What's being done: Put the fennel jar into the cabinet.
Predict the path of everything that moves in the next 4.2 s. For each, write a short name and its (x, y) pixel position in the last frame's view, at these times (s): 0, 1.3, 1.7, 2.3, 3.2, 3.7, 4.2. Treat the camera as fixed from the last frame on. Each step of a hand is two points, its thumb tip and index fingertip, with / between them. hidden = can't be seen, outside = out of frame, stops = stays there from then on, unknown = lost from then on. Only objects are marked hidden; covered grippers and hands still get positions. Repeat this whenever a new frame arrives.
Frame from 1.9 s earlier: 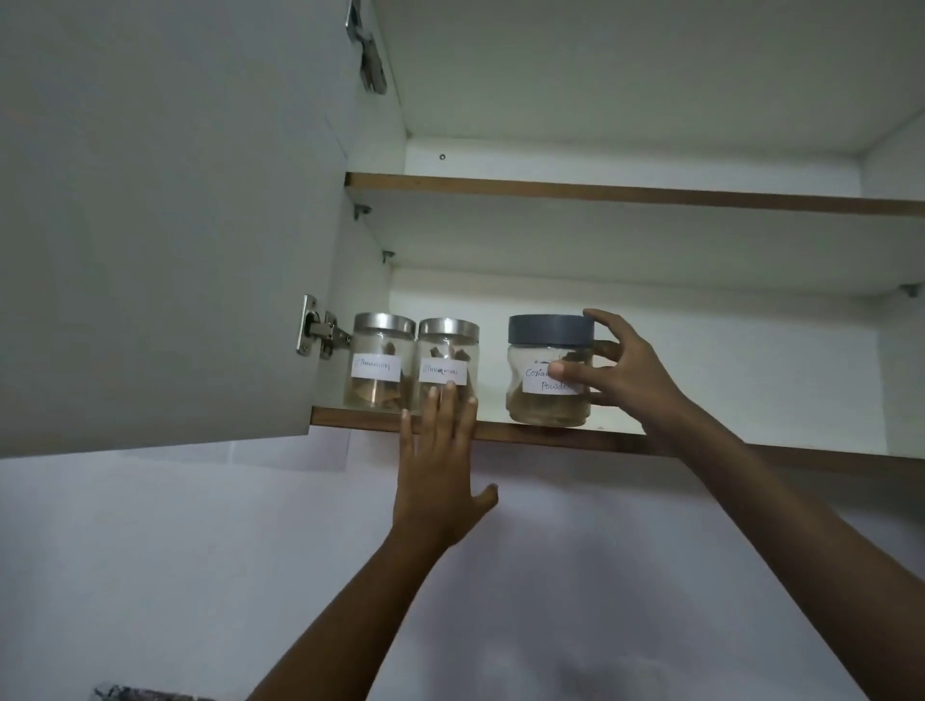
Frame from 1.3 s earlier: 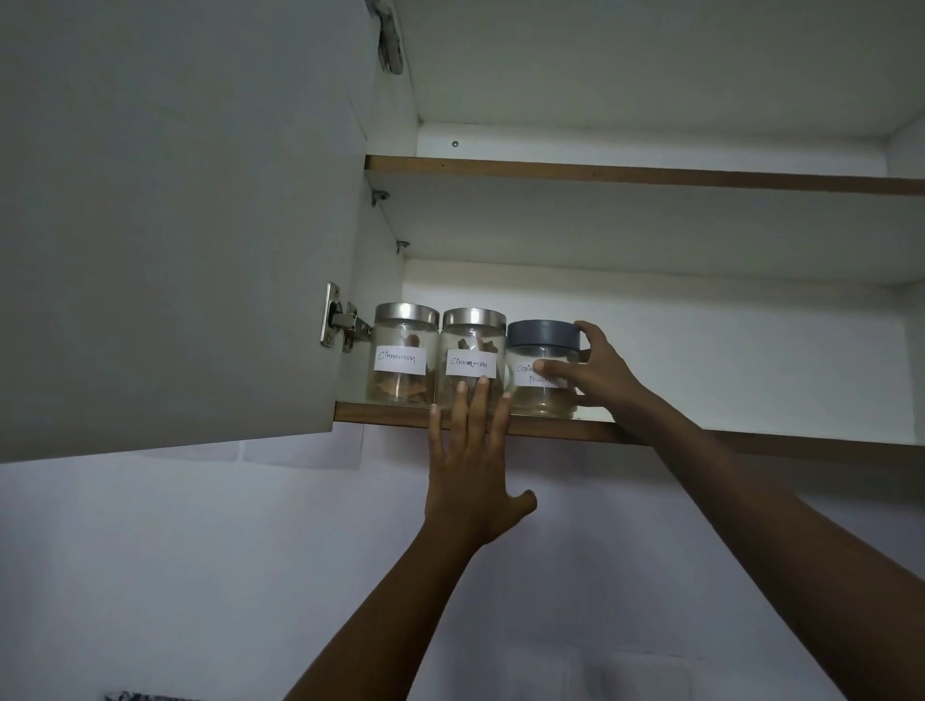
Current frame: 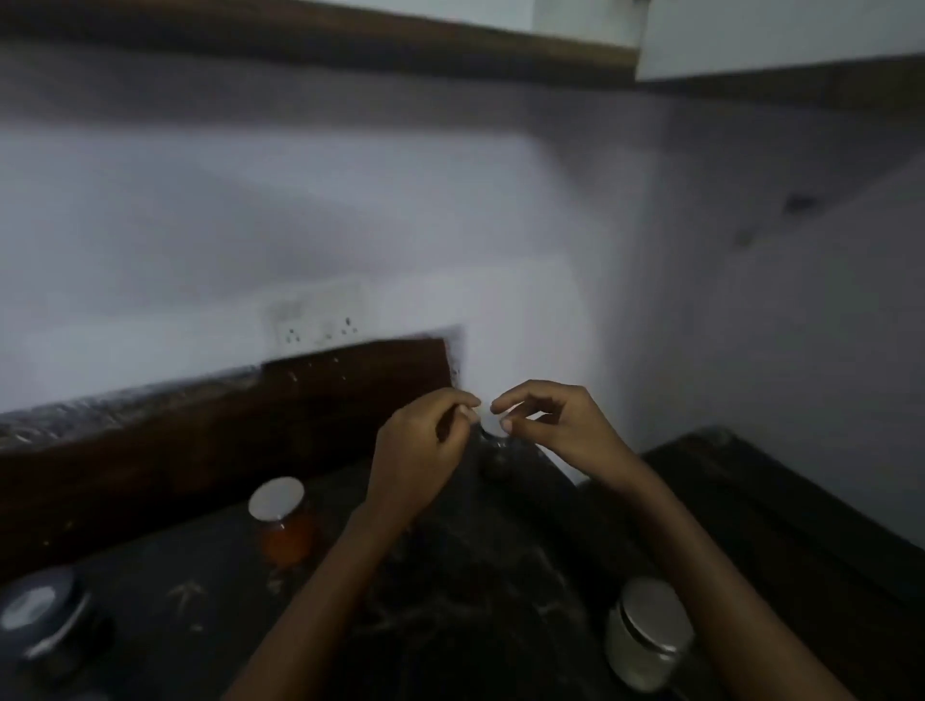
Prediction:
fennel jar with steel lid: (646, 635) (544, 572) (475, 570) (451, 571) (412, 605) (416, 619) (415, 614)
left hand: (464, 407)/(477, 402) (512, 611)/(474, 545) (492, 629)/(447, 560) (444, 631)/(434, 580) (397, 630)/(418, 611) (384, 638)/(435, 629) (411, 646)/(411, 612)
right hand: (501, 420)/(491, 410) (544, 512)/(527, 502) (477, 491)/(474, 514) (476, 502)/(451, 495) (450, 515)/(417, 522) (430, 543)/(414, 535) (424, 536)/(418, 544)

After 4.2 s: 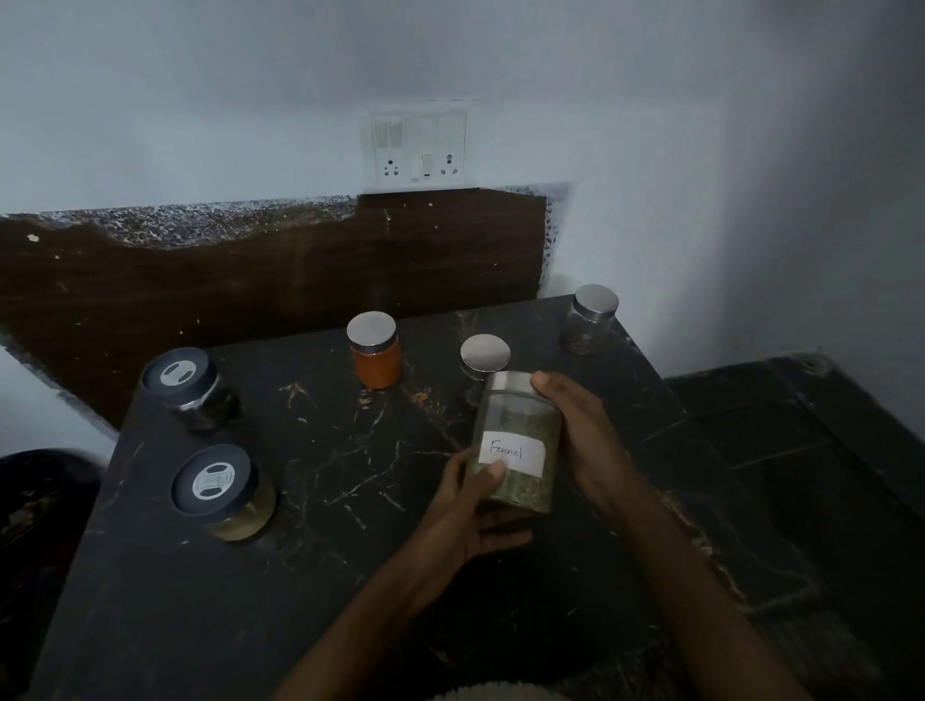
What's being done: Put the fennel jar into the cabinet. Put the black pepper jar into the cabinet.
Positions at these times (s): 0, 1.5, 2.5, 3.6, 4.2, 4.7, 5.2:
fennel jar with steel lid: (516, 441) hidden outside hidden hidden hidden hidden
left hand: (504, 467)/(498, 442) outside outside (383, 225)/(397, 205) (453, 386)/(463, 369) (451, 387)/(446, 358) (474, 372)/(467, 358)
right hand: (526, 378)/(515, 386) outside outside (429, 263)/(421, 246) (480, 379)/(491, 331) (491, 345)/(492, 326) (503, 296)/(490, 296)

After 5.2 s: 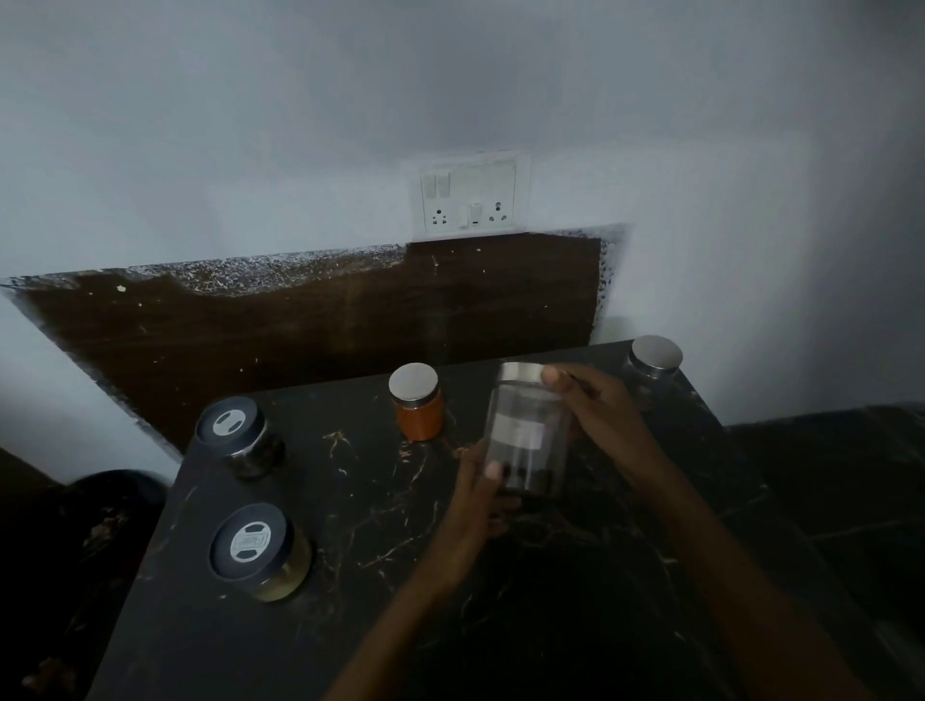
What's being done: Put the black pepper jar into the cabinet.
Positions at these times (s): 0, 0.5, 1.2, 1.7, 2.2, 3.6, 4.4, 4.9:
black pepper jar with steel lid: (526, 429) (501, 422) (500, 424) (508, 421) (512, 415) (474, 15) hidden outside
left hand: (512, 459)/(506, 434) (500, 462)/(482, 433) (513, 469)/(472, 409) (510, 454)/(483, 410) (492, 437)/(497, 414) (526, 167)/(406, 26) outside outside
right hand: (547, 372)/(533, 370) (557, 375)/(533, 364) (520, 395)/(524, 363) (535, 378)/(519, 366) (549, 372)/(520, 362) (545, 13)/outside outside outside

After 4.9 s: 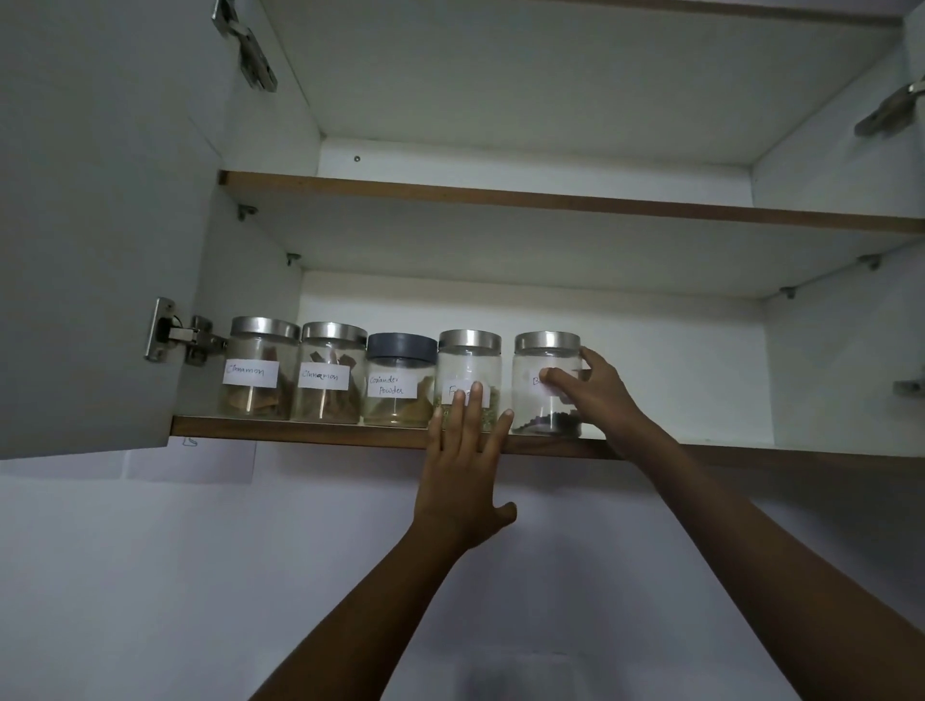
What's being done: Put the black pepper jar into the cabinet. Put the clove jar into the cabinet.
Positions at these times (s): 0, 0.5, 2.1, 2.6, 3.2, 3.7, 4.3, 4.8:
left hand: (518, 522)/(496, 415) (522, 501)/(497, 406) outside outside outside outside outside outside
right hand: (541, 371)/(554, 350) (530, 383)/(585, 352) outside outside outside outside outside outside

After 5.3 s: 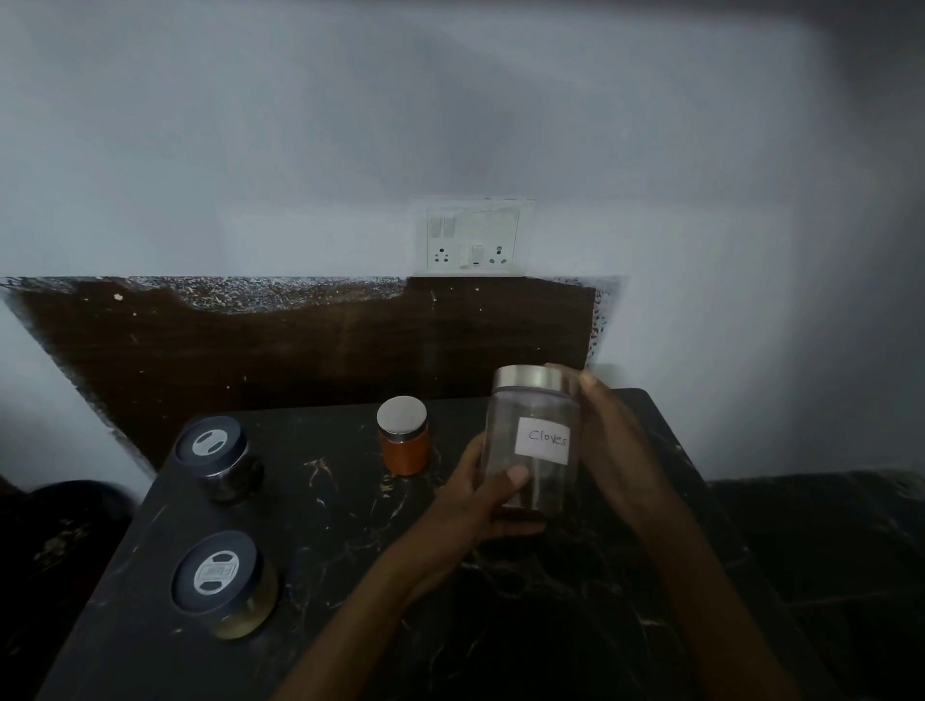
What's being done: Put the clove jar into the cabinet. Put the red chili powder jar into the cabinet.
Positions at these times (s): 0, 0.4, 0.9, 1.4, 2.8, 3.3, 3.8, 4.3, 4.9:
clove jar with steel lid: (530, 439) (531, 445) (529, 355) outside outside outside hidden hidden hidden
left hand: (540, 487)/(518, 428) (561, 529)/(497, 407) (552, 437)/(502, 314) outside outside outside (375, 344)/(390, 337) (366, 458)/(369, 425) (384, 449)/(359, 411)
right hand: (579, 380)/(548, 374) (562, 392)/(549, 383) (579, 318)/(567, 284) outside outside outside (423, 343)/(415, 336) (402, 445)/(407, 403) (398, 397)/(404, 378)

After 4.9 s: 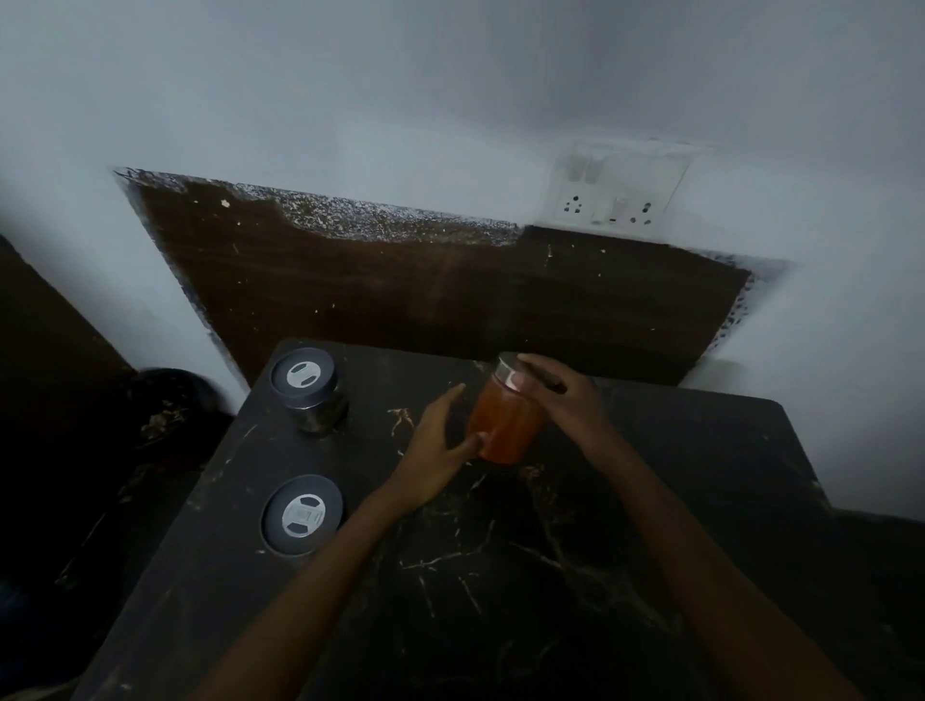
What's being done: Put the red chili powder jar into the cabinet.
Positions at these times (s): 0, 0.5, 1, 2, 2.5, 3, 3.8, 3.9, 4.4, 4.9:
red chili powder jar with steel lid: (509, 409) (596, 449) (617, 454) (645, 474) (632, 474) (621, 481) (627, 467) (653, 437) hidden hidden
left hand: (491, 433)/(464, 381) (624, 536)/(549, 414) (638, 552)/(566, 416) (663, 564)/(590, 442) (659, 587)/(572, 434) (668, 589)/(563, 419) (656, 574)/(564, 406) (677, 547)/(584, 375) unknown
right hand: (514, 376)/(519, 352) (618, 359)/(602, 375) (674, 372)/(625, 365) (693, 393)/(652, 367) (680, 390)/(635, 364) (652, 405)/(624, 384) (667, 395)/(649, 367) (714, 384)/(697, 323) unknown

